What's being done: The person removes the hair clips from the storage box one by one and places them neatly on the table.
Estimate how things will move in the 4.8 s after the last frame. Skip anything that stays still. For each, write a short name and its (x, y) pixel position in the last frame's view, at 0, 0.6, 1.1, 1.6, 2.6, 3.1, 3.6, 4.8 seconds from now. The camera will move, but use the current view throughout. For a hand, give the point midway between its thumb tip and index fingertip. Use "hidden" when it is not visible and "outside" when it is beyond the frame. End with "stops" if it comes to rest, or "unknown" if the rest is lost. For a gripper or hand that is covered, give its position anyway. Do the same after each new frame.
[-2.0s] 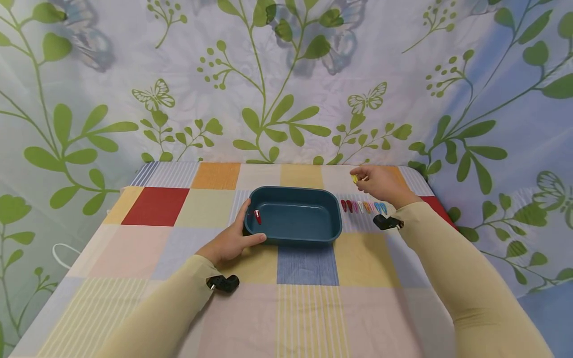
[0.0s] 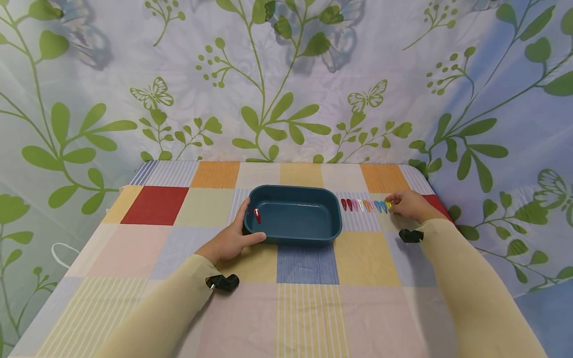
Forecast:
right hand: (394, 207) (394, 208) (394, 201) (341, 183) (273, 205) (269, 213) (270, 218) (260, 221)

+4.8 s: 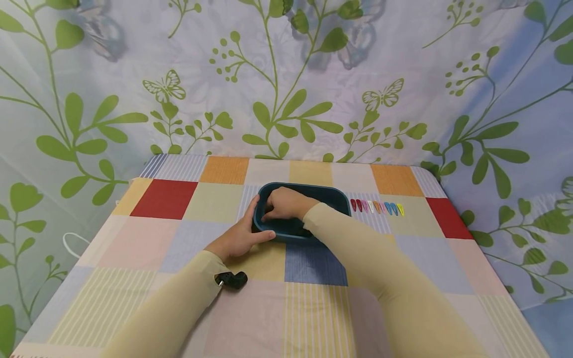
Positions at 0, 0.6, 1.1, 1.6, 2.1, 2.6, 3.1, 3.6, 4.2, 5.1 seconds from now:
red hair clip: hidden hidden hidden (276, 204) (281, 195) (309, 187) (335, 185) (364, 180) (404, 188) (407, 205)
right hand: (269, 219) (273, 211) (274, 209) (276, 208) (284, 196) (313, 188) (339, 185) (368, 181) (408, 190) (413, 208)

